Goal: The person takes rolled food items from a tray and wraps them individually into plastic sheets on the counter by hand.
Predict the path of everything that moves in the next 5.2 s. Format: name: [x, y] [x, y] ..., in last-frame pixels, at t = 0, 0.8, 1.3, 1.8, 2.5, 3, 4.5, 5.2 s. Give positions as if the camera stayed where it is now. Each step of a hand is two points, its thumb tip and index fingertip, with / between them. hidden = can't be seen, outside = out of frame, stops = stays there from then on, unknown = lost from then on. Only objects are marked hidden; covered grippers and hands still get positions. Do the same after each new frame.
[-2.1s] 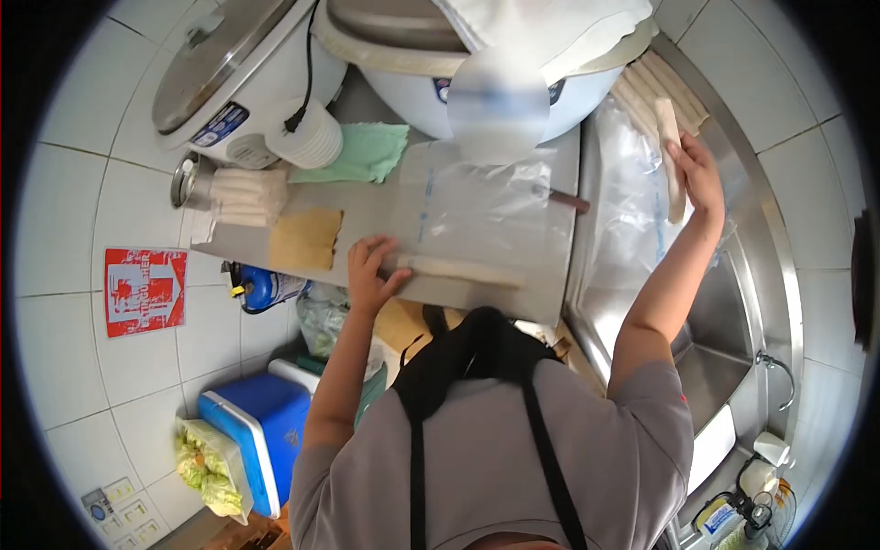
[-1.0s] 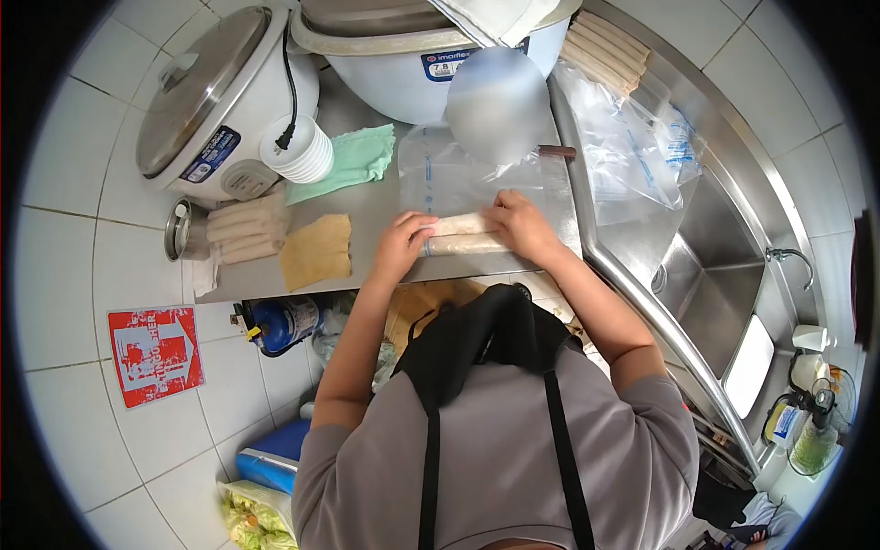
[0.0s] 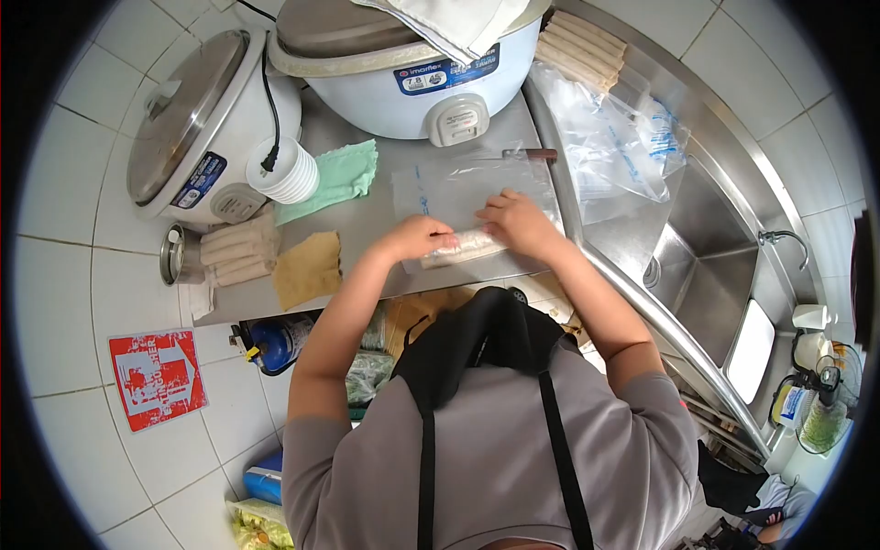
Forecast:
clear plastic sheet: [470, 209] [480, 203] [473, 206] [471, 202] [471, 202] [471, 202] [465, 209] [477, 230]
pale food roll: [463, 253] [459, 252] [481, 243] [481, 243] [481, 243] [481, 243] [487, 242] [479, 249]
pale food roll: [463, 239] [461, 241] [478, 231] [478, 231] [478, 231] [478, 231] [484, 228] [477, 235]
pale food roll: hidden hidden hidden [593, 27] [587, 30] [585, 9] [482, 212] [475, 220]
left hand: [452, 246]/[452, 238] [472, 214]/[469, 183] [441, 208]/[427, 175] [406, 251]/[387, 237] [408, 250]/[399, 241] [412, 248]/[402, 242] [476, 255]/[455, 211] [445, 235]/[445, 219]
right hand: [483, 232]/[481, 217] [478, 258]/[488, 234] [499, 175]/[507, 166] [604, 57]/[600, 49] [609, 43]/[622, 43] [603, 2]/outside [486, 162]/[481, 156] [512, 221]/[499, 202]

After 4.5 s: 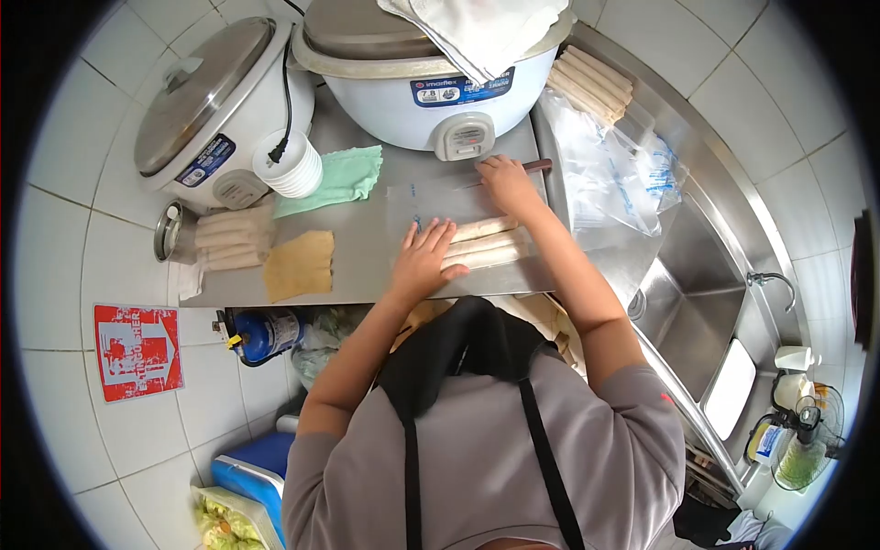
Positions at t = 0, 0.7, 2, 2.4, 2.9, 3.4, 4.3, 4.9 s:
clear plastic sheet: [461, 224] [470, 246] [457, 239] [457, 246] [454, 245] [447, 220] [427, 251] [221, 299]
pale food roll: [478, 258] [471, 264] [460, 255] [452, 258] [454, 251] [449, 230] [430, 258] hidden
pale food roll: [477, 245] [470, 250] [458, 245] [453, 247] [454, 245] [447, 222] [431, 249] hidden
pale food roll: [477, 228] [469, 235] [457, 231] [450, 235] [453, 236] [444, 212] [425, 242] hidden
left hand: [467, 270]/[451, 225] [439, 246]/[440, 231] [432, 232]/[433, 230] [439, 259]/[431, 251] [435, 243]/[429, 243] [424, 199]/[423, 200] [416, 244]/[415, 231] [229, 338]/[228, 324]
right hand: [487, 181]/[482, 174] [505, 240]/[494, 221] [473, 248]/[467, 208] [474, 259]/[457, 222] [474, 247]/[471, 233] [459, 197]/[459, 173] [448, 263]/[420, 233] [232, 305]/[218, 283]

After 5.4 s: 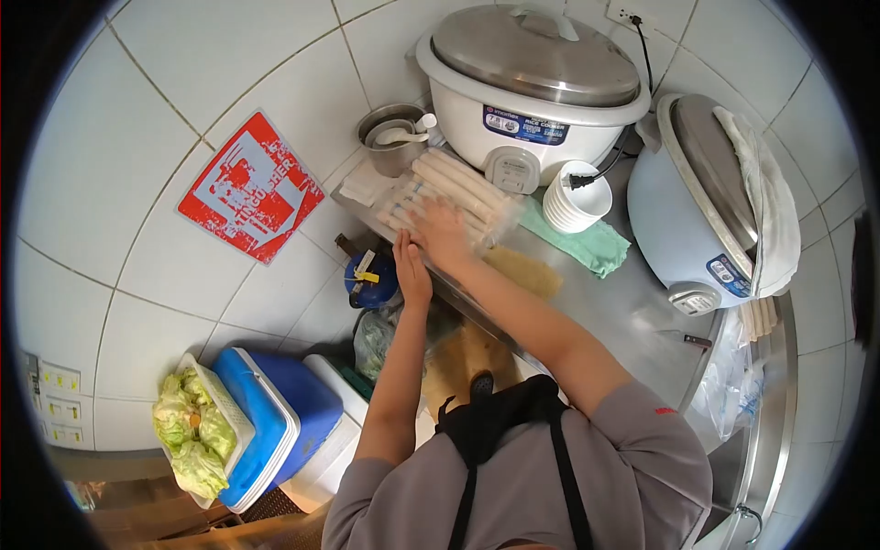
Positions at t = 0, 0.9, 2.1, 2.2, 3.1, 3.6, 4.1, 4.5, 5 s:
clear plastic sheet: [419, 220] [441, 232] stops
clear plastic sheet: hidden hidden [750, 351] [745, 335] [746, 365] [721, 329] [686, 365] [645, 340] [650, 342]
left hand: [412, 245]/[405, 230] [544, 300]/[536, 272] [779, 358]/[781, 354] [785, 366]/[787, 360] [754, 410]/[744, 402] [767, 315]/[749, 318] [703, 432]/[713, 434] [669, 382]/[683, 354] [652, 376]/[667, 340]
right hand: [419, 235]/[410, 209] [712, 367]/[715, 359] [690, 419]/[700, 413] [691, 402]/[699, 395] [731, 357]/[726, 356] [740, 444]/[746, 424] [736, 374]/[731, 373] [712, 333]/[711, 333] [738, 334]/[738, 338]

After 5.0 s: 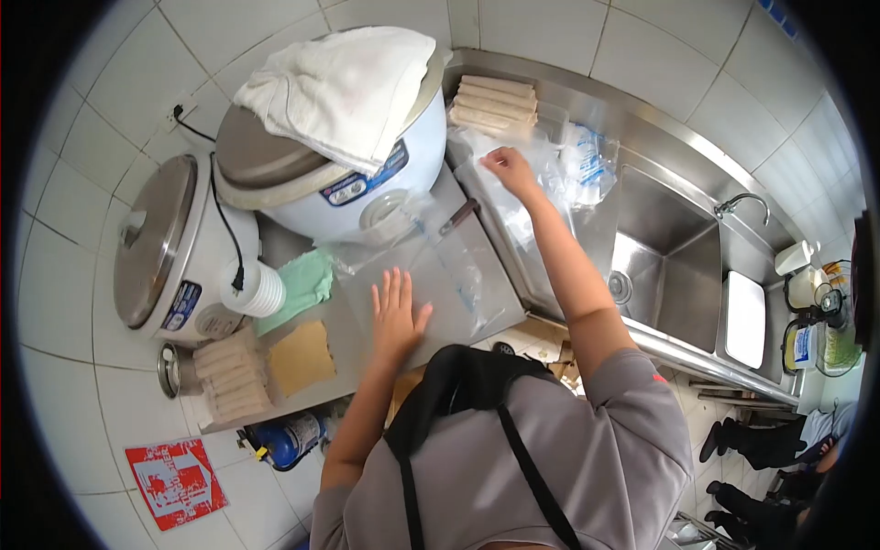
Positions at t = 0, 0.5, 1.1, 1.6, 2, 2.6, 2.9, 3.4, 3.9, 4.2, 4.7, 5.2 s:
pale food roll: [498, 85] [497, 82] [492, 83] [501, 68] [450, 241] [426, 339] [432, 337] [436, 332] [447, 329] [451, 329] [432, 336] [426, 343]
left hand: [430, 308]/[404, 273] [427, 333]/[407, 309] [421, 333]/[407, 312] [422, 331]/[408, 314] [428, 309]/[406, 276] [408, 364]/[402, 346] [410, 360]/[401, 341] [397, 347]/[394, 327] [434, 340]/[429, 312] [439, 341]/[434, 312] [413, 323]/[415, 306] [424, 334]/[424, 308]
right hand: [480, 161]/[490, 160] [529, 95]/[528, 82] [521, 94]/[521, 88] [495, 43]/[490, 39] [476, 198]/[456, 189] [471, 327]/[460, 312] [477, 329]/[463, 315] [467, 353]/[469, 346] [466, 352]/[467, 343] [469, 354]/[472, 345] [434, 337]/[435, 326] [434, 341]/[433, 329]

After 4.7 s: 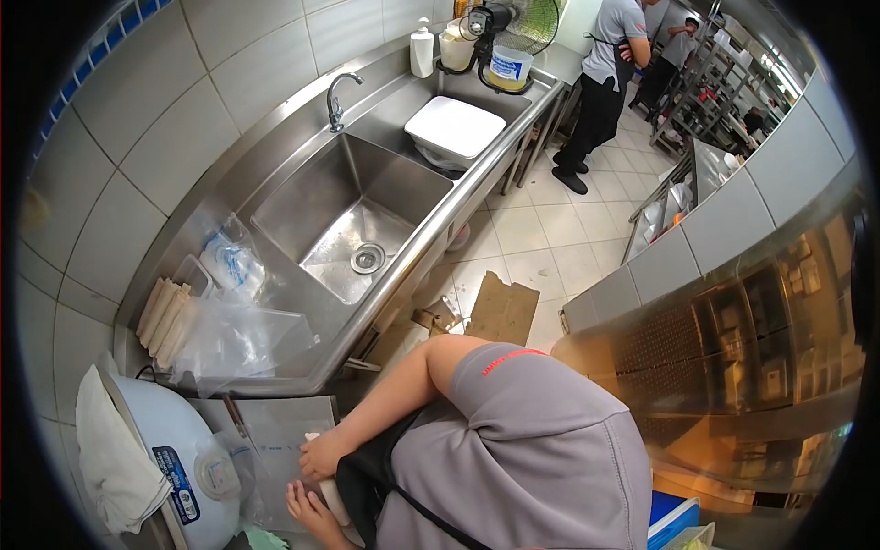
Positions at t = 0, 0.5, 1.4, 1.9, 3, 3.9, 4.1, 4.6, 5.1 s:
left hand: [309, 494]/[298, 485] [312, 495]/[292, 486] [341, 488]/[334, 490] [326, 493]/[325, 494] [342, 536]/[331, 531] [327, 497]/[315, 493] [329, 500]/[312, 496] [334, 506]/[312, 504] [331, 515]/[317, 512]
right hand: [328, 480]/[319, 475] [332, 481]/[322, 477] [347, 466]/[337, 463] [332, 473]/[324, 466] [332, 478]/[321, 472] [328, 477]/[319, 473] [330, 476]/[321, 473] [333, 472]/[316, 475] [333, 472]/[319, 464]

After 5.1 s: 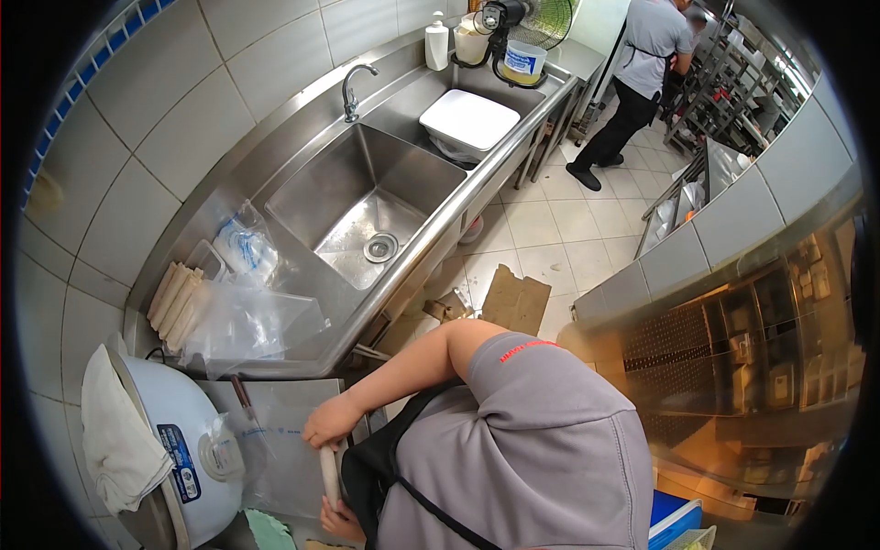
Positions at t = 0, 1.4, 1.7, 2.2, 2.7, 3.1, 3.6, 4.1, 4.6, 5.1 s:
pale food roll: hidden [156, 298] [156, 298] [156, 298] [157, 294] [152, 302] [156, 334] [289, 471] [300, 482] [302, 475]
left hand: [333, 500]/[320, 496] [305, 493]/[296, 489] [292, 478]/[283, 476] [333, 484]/[313, 487] [332, 486]/[313, 496] [333, 486]/[312, 495] [310, 496]/[291, 502] [307, 494]/[299, 486] [336, 486]/[301, 489] [310, 491]/[308, 488]
right hand: [337, 455]/[324, 446] [328, 460]/[315, 466] [335, 464]/[319, 469] [203, 362]/[194, 356] [182, 287]/[176, 276] [167, 285]/[159, 278] [141, 322]/[131, 327] [293, 439]/[279, 439] [329, 459]/[295, 460] [303, 453]/[302, 450]

